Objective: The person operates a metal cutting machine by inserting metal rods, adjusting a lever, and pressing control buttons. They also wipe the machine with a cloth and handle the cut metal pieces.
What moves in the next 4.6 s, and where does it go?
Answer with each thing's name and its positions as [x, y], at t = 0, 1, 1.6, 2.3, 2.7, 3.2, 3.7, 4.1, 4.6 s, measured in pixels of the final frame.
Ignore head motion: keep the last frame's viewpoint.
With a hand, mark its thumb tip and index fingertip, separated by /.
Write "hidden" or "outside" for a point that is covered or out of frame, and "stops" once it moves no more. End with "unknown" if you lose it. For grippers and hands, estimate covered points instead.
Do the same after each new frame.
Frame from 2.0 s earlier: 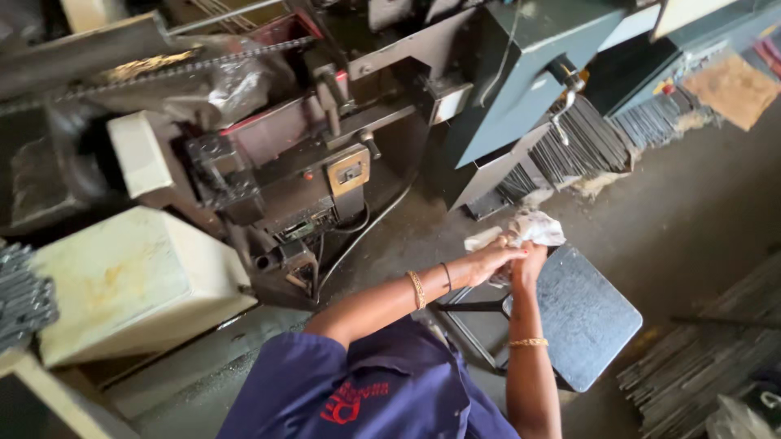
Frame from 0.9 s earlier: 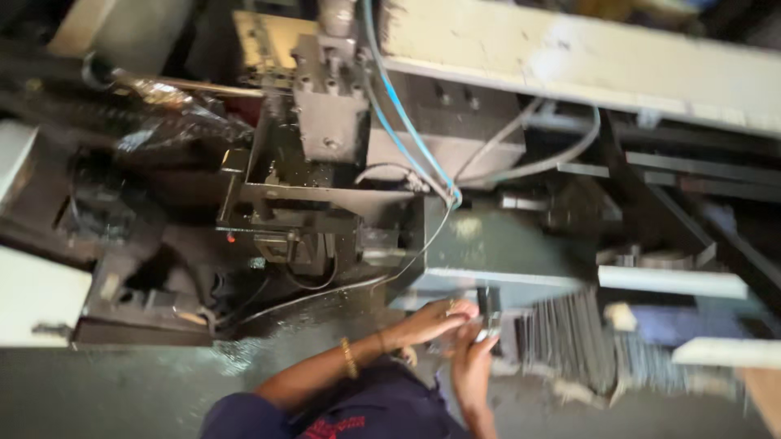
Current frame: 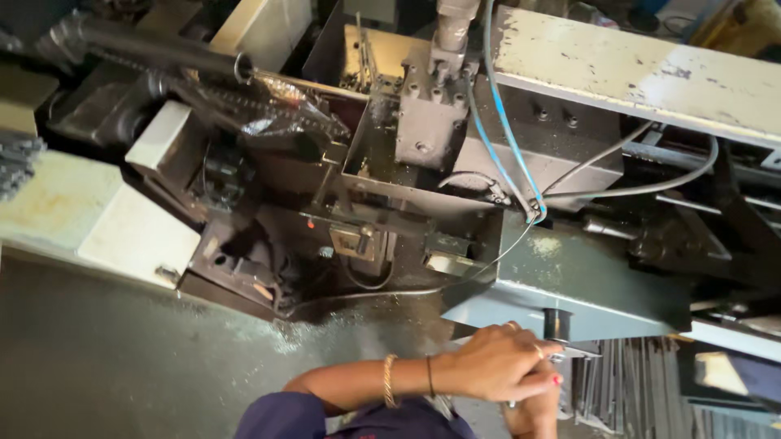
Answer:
metal crank lever with black hub: [549, 354] [549, 363] [556, 356] [554, 348] [555, 353] [554, 338] [554, 336] [556, 343] [554, 332]
left hand: [547, 381]/[551, 349] [543, 391]/[544, 352] [560, 393]/[552, 361] [544, 354]/[555, 340] [544, 347]/[559, 335] [547, 345]/[554, 330] [547, 345]/[552, 331] [542, 343]/[551, 329] [541, 341]/[554, 328]
right hand: [500, 370]/[505, 358] [521, 356]/[510, 328] [547, 333]/[530, 307] [545, 317]/[528, 293] [543, 318]/[526, 315] [537, 299]/[528, 299] [531, 293]/[525, 291] [539, 304]/[527, 304] [535, 289]/[526, 291]

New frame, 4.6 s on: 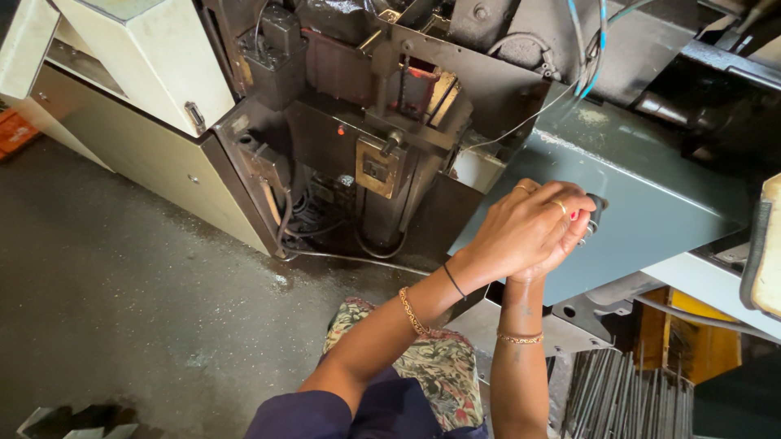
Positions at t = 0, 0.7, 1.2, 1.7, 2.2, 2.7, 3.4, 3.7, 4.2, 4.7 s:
left hand: [570, 221]/[588, 204] [567, 217]/[585, 203] [567, 214]/[581, 202] [569, 213]/[579, 202] [569, 219]/[578, 207] [564, 226]/[576, 209] [559, 227]/[566, 218] [562, 227]/[564, 217] [559, 228]/[566, 217] [549, 228]/[563, 218]
right hand: [564, 216]/[554, 213] [578, 211]/[558, 212] [582, 212]/[551, 204] [572, 210]/[551, 211] [560, 215]/[548, 213] [575, 218]/[550, 219] [585, 222]/[555, 236] [582, 220]/[555, 227] [581, 219]/[554, 221] [584, 217]/[559, 230]

